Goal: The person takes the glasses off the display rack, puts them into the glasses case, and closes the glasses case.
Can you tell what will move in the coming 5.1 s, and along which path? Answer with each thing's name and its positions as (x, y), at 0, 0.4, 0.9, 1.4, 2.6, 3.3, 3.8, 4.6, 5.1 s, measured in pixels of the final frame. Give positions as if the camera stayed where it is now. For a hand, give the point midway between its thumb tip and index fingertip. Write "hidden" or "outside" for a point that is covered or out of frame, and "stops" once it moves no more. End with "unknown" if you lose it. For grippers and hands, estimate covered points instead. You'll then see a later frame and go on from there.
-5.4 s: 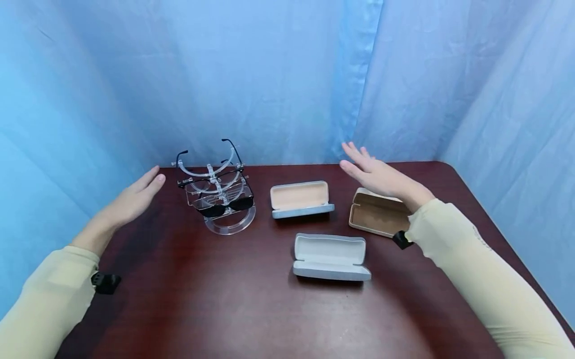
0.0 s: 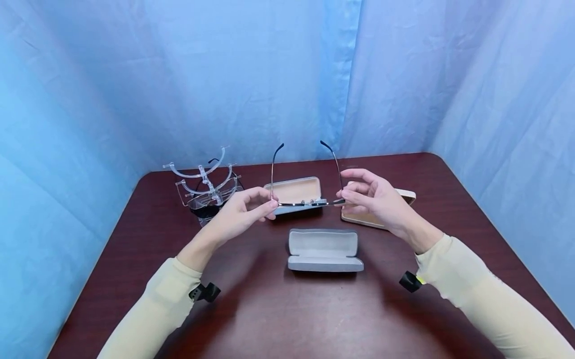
right hand: (346, 184) (342, 186) (340, 187) (335, 194) (331, 204) stops

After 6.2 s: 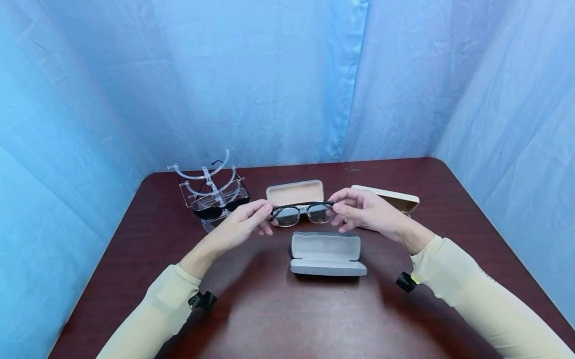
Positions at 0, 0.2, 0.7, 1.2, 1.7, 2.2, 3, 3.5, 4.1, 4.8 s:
black half-rim glasses: (303, 211) (304, 212) (312, 215) (320, 226) (322, 243) (324, 253) (318, 238) (321, 249) (322, 254) (322, 254)
gray glasses case: (327, 255) (327, 255) (327, 255) (327, 255) (327, 255) (327, 255) (320, 235) (321, 245) (322, 249) (321, 250)
left hand: (280, 211) (280, 211) (289, 213) (298, 226) (301, 240) (304, 249) (300, 235) (301, 245) (301, 249) (297, 252)
right hand: (336, 205) (335, 206) (342, 207) (351, 220) (353, 239) (353, 248) (344, 233) (348, 242) (350, 247) (352, 247)

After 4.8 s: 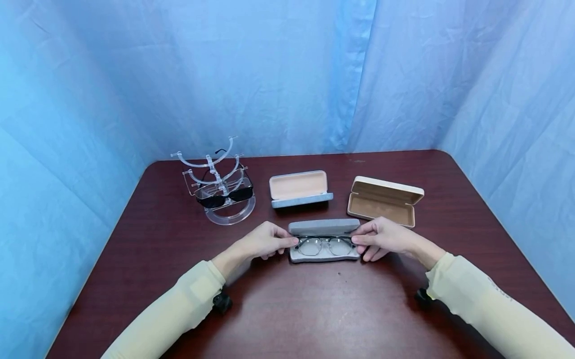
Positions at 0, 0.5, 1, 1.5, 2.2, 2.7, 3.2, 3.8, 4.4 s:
left hand: (300, 243) (301, 245) (298, 243) (295, 234) stops
right hand: (355, 239) (353, 240) (355, 235) (361, 229) (355, 227) (354, 228) (355, 231) (354, 233) (352, 235)

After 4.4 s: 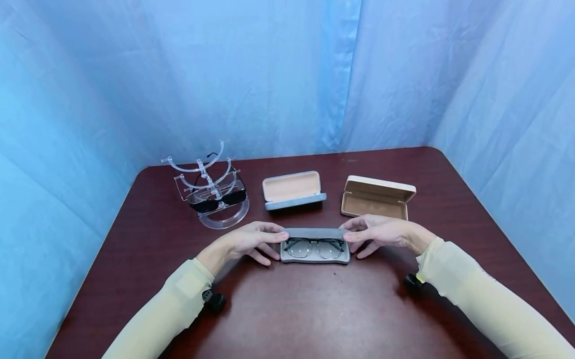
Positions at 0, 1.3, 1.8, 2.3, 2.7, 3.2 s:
left hand: (292, 233) (289, 232) (290, 233) (290, 241) (290, 241) (262, 218)
right hand: (346, 234) (344, 234) (343, 235) (342, 241) (342, 240) (335, 207)

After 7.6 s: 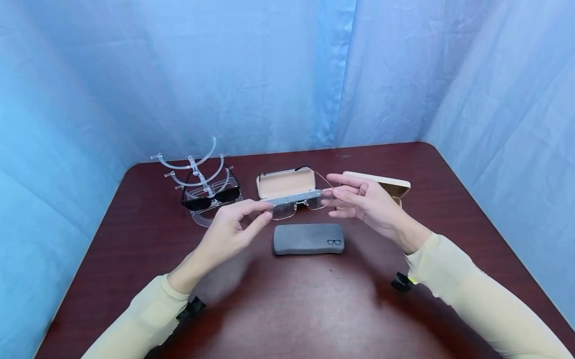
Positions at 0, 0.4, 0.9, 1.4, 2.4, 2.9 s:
right hand: (335, 184) (343, 193) (338, 199) (330, 196) (327, 202) (326, 203)

